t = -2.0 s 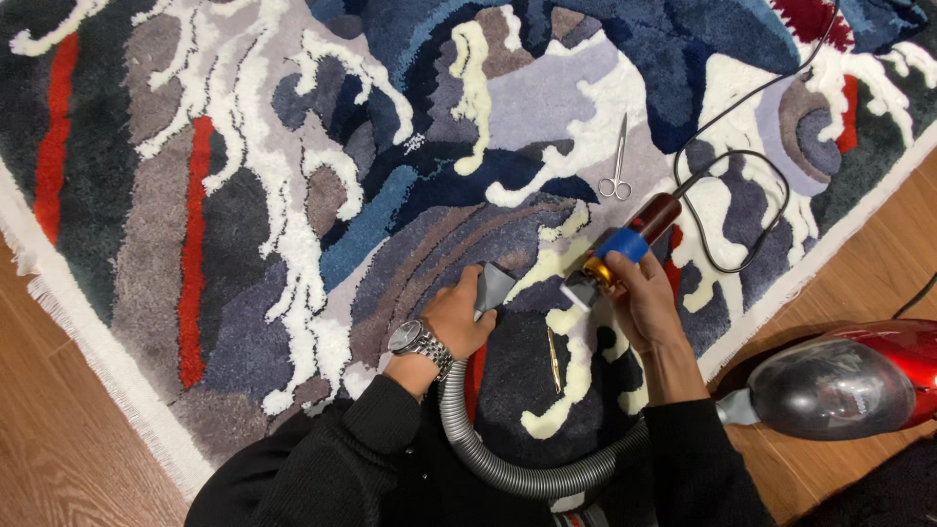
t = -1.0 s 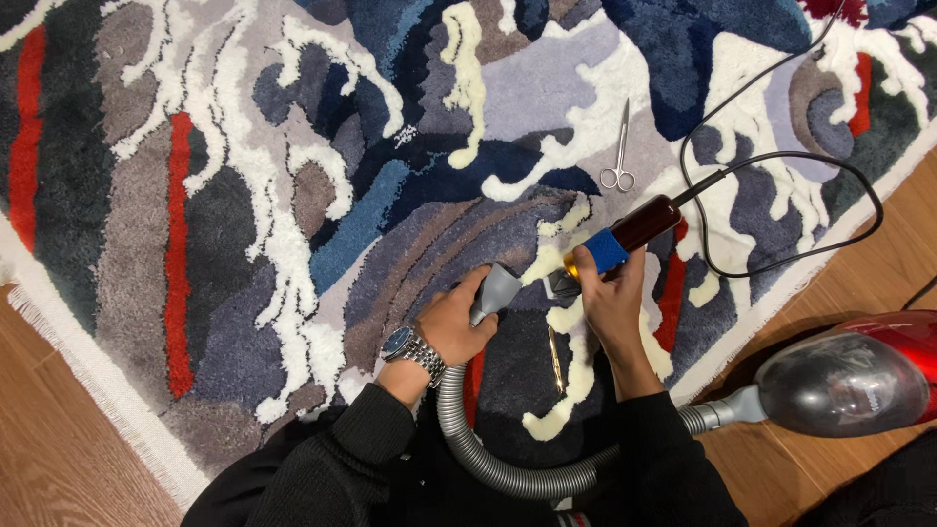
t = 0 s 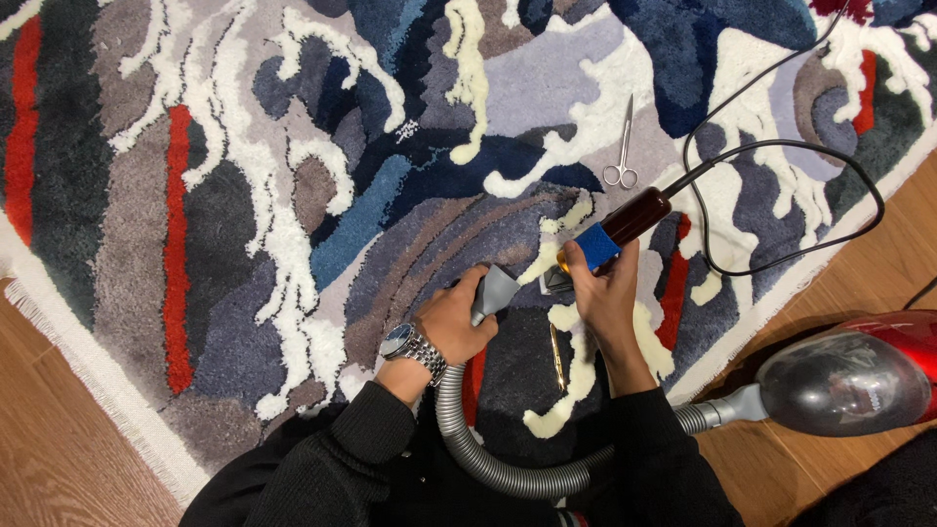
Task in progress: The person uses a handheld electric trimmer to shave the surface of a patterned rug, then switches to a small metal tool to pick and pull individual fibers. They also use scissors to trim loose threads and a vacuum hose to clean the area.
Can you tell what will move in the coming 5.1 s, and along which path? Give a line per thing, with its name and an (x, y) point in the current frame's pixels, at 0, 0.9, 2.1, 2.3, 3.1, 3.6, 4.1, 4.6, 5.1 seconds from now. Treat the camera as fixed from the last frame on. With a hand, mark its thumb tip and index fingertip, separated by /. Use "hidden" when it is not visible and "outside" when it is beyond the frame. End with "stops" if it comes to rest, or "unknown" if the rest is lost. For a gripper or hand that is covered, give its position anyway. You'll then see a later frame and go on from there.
electric trimmer with blue tape: (606, 239) (595, 233) (584, 237) (581, 238) (573, 239) (574, 240) (569, 244) stops
left hand: (497, 325)/(483, 269) (498, 322)/(481, 275) (494, 325)/(476, 287) (491, 324)/(472, 285) stops
right hand: (571, 243)/(602, 230) (563, 240)/(593, 223) (551, 248)/(578, 225) (547, 250)/(573, 226) (542, 256)/(563, 232) (541, 258)/(560, 237) (539, 264)/(555, 247) stops

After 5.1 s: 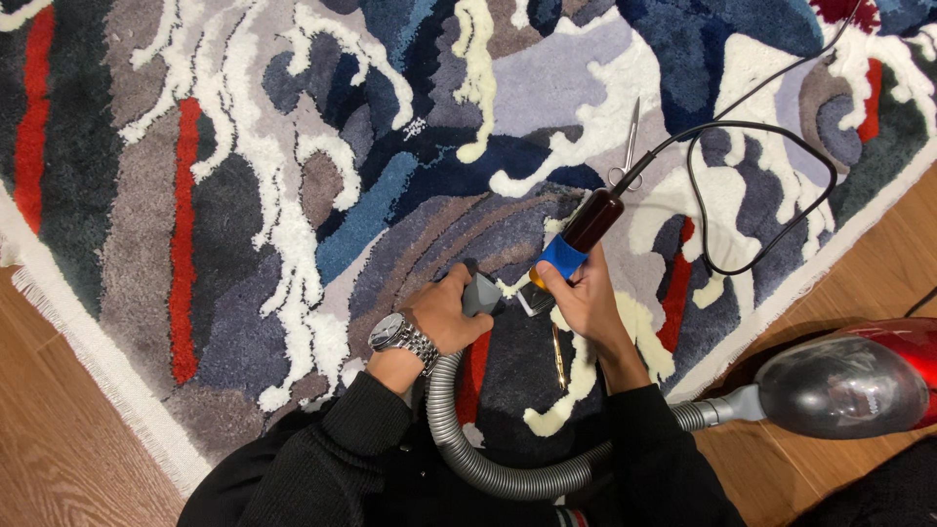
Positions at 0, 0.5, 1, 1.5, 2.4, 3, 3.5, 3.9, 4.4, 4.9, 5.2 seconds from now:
electric trimmer with blue tape: (572, 247) (618, 248) (642, 262) (636, 258) (619, 264) (621, 260) (613, 253) (613, 248) (600, 249) (603, 248) (592, 252)
grey ribbed vacuum hose with nozzle: (452, 445) (458, 458) (474, 448) (472, 438) (466, 449) stops
left hand: (492, 322)/(471, 285) (508, 343)/(494, 301) (517, 314)/(501, 269) (515, 306)/(505, 265) (510, 322)/(496, 284) (509, 319)/(494, 281) (506, 318)/(493, 282) (507, 318)/(493, 282) (505, 318)/(491, 282) (497, 322)/(480, 287) (501, 324)/(482, 289)
right hand: (543, 266)/(560, 249) (592, 259)/(608, 248) (616, 263)/(632, 257) (611, 259)/(627, 250) (587, 271)/(614, 250) (585, 270)/(613, 250) (584, 258)/(605, 241) (586, 256)/(602, 242) (569, 255)/(583, 240) (575, 259)/(595, 241) (563, 264)/(580, 246)

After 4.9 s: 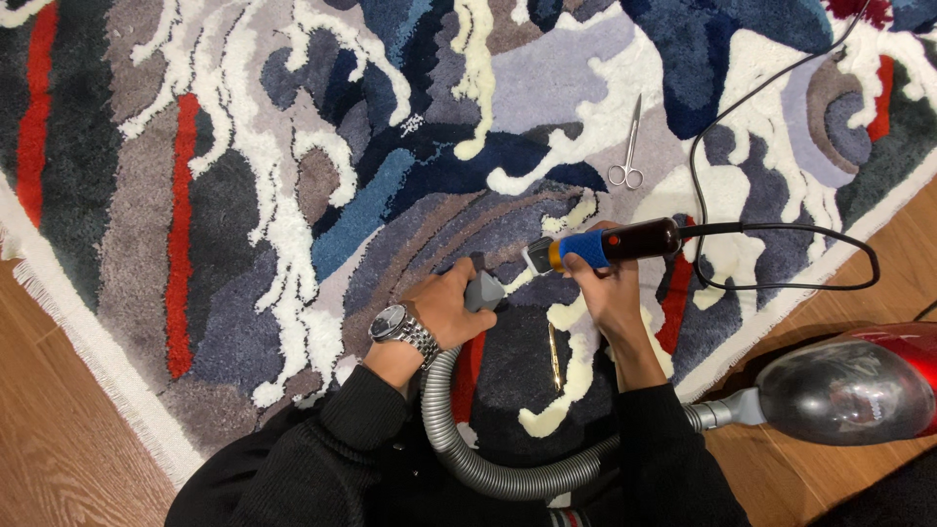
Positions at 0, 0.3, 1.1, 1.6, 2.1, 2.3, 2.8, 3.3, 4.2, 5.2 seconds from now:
electric trimmer with blue tape: (600, 246) (589, 250) (610, 258) (618, 263) (609, 265) (613, 264) (608, 267) (601, 265) (603, 265) (590, 265)
grey ribbed vacuum hose with nozzle: (449, 448) (451, 451) (458, 458) (459, 459) (461, 458) (459, 458) (460, 459) stops
left hand: (490, 319)/(474, 285) (494, 322)/(476, 286) (505, 328)/(490, 289) (506, 323)/(493, 282) (508, 327)/(494, 286) (508, 327)/(492, 285) (505, 329)/(491, 290) (504, 330)/(482, 292) (505, 339)/(470, 289) (501, 334)/(470, 298)
right hand: (572, 257)/(591, 238) (559, 262)/(577, 244) (569, 268)/(599, 241) (579, 273)/(608, 248) (569, 274)/(595, 247) (572, 276)/(601, 248) (568, 279)/(594, 249) (566, 283)/(587, 251) (568, 282)/(586, 249) (551, 285)/(567, 249)

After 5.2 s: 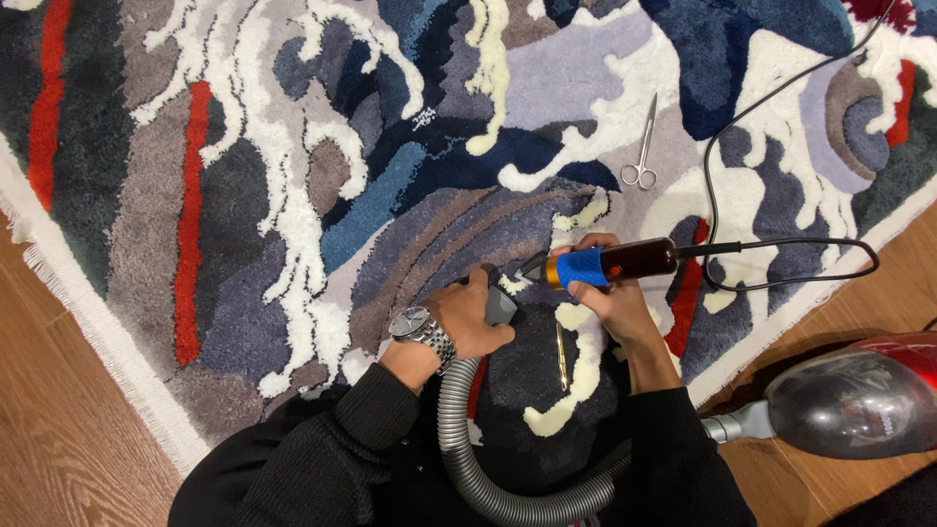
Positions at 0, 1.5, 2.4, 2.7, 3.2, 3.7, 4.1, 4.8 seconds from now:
electric trimmer with blue tape: (599, 265) (586, 270) (579, 276) (576, 279) (613, 268) (656, 261) (661, 257) (647, 249)
grey ribbed vacuum hose with nozzle: (461, 463) (459, 464) (458, 466) (458, 467) (462, 466) (473, 455) (473, 462) (475, 449)
left hand: (507, 332)/(477, 295) (509, 340)/(472, 286) (509, 337)/(469, 277) (511, 340)/(470, 278) (517, 341)/(480, 284) (524, 316)/(509, 284) (534, 331)/(526, 303) (524, 304)/(510, 272)
right hand: (559, 284)/(576, 248) (551, 288)/(568, 255) (545, 292)/(564, 261) (542, 294)/(563, 264) (582, 272)/(605, 251) (629, 249)/(642, 258) (636, 245)/(645, 256) (621, 236)/(634, 247)

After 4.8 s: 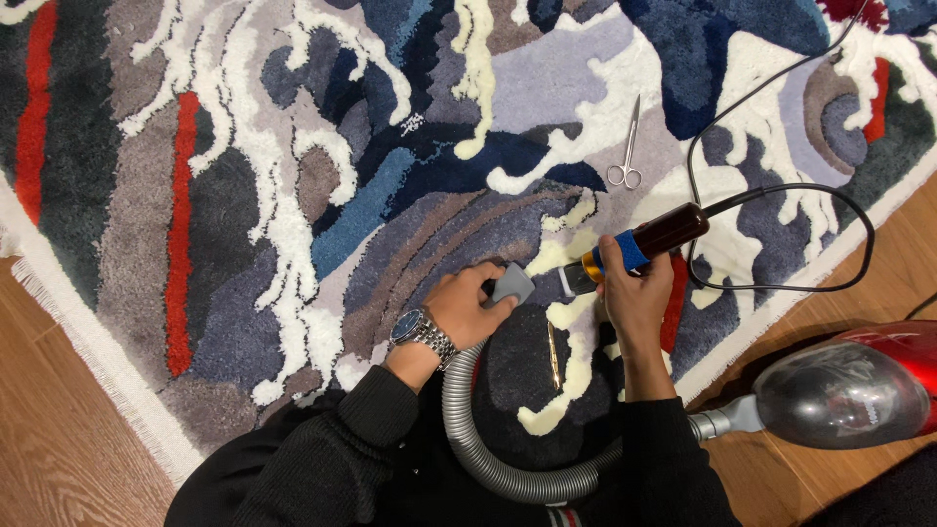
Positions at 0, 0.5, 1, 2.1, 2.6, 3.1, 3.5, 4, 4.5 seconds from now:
electric trimmer with blue tape: (634, 247) (629, 249) (618, 251) (612, 251) (612, 247) (597, 246) (605, 244) (591, 250) (595, 250)
grey ribbed vacuum hose with nozzle: (470, 449) (468, 447) (466, 447) (460, 443) (458, 443) stops
left hand: (515, 304)/(501, 273) (515, 302)/(502, 271) (513, 301)/(503, 272) (500, 297)/(483, 269) (502, 300)/(487, 278) (505, 307)/(487, 285) (502, 306)/(486, 285) (496, 304)/(480, 283) (496, 301)/(478, 280)
right hand: (608, 235)/(621, 246) (606, 240)/(619, 244) (594, 241)/(603, 248) (584, 242)/(595, 249) (586, 239)/(597, 244) (567, 241)/(580, 246) (577, 239)/(591, 241) (561, 244)/(576, 248) (568, 247)/(579, 250)

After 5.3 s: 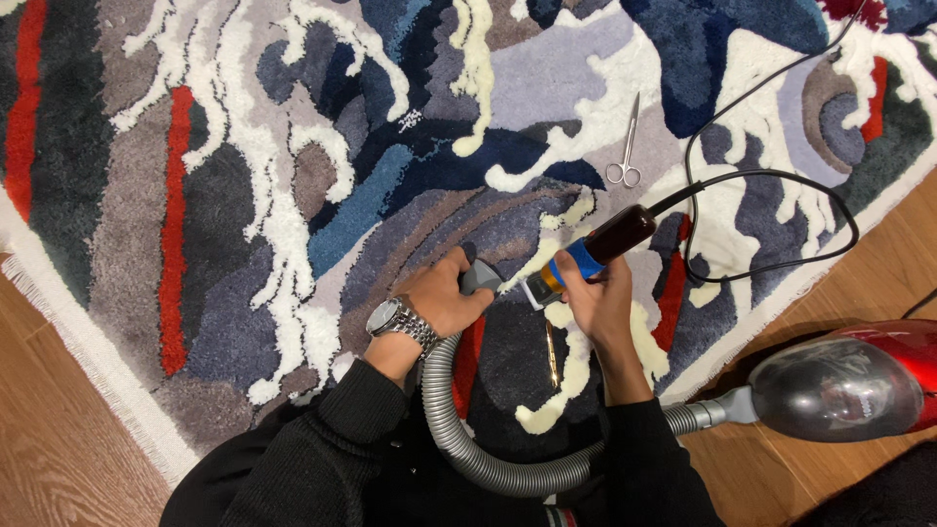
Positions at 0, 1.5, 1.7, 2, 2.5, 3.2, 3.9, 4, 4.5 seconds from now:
electric trimmer with blue tape: (589, 253) (569, 272) (568, 273) (637, 276) (676, 276) (711, 272) (713, 286) (704, 281) (657, 269)
grey ribbed vacuum hose with nozzle: (448, 436) (448, 435) (448, 435) (452, 460) (475, 446) (491, 431) (470, 441) (455, 448) (514, 455)
left hand: (493, 297)/(473, 275) (490, 295)/(470, 272) (491, 296)/(469, 271) (510, 338)/(493, 307) (521, 308)/(509, 282) (554, 279)/(541, 255) (517, 303)/(505, 282) (494, 319)/(475, 294) (571, 329)/(594, 282)
right hand: (561, 252)/(575, 254) (541, 272)/(554, 273) (546, 273)/(558, 274) (618, 262)/(627, 268) (658, 266)/(664, 274) (715, 256)/(698, 263) (740, 254)/(709, 273) (738, 246)/(702, 268) (687, 232)/(638, 269)

